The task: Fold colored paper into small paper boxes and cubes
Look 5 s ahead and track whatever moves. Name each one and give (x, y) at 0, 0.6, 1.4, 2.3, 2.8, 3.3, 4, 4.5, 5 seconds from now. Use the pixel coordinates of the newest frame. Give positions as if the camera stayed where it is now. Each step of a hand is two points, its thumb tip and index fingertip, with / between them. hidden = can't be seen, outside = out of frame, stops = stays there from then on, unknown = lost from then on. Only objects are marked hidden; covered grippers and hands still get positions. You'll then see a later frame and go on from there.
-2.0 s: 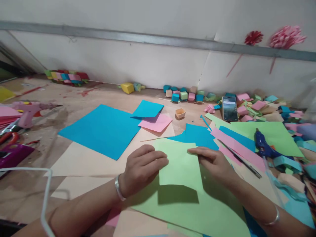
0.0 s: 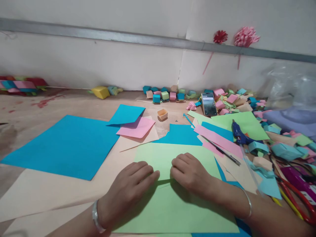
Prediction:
small light green paper square: (164, 172) (165, 173) (166, 174) (163, 172) (165, 181) (165, 180) (164, 176) (166, 173) (167, 173)
left hand: (151, 180)/(160, 176) (155, 184)/(162, 183) (159, 186)/(160, 186) (147, 178)/(156, 172) (152, 170)/(151, 176) (150, 170)/(151, 174) (150, 167)/(149, 172) (151, 164)/(151, 169) (152, 165)/(152, 170)
right hand: (175, 168)/(178, 176) (178, 176)/(177, 182) (183, 184)/(180, 188) (177, 176)/(174, 175) (179, 167)/(179, 172) (180, 165)/(178, 170) (179, 162)/(177, 167) (180, 160)/(179, 164) (183, 161)/(181, 167)

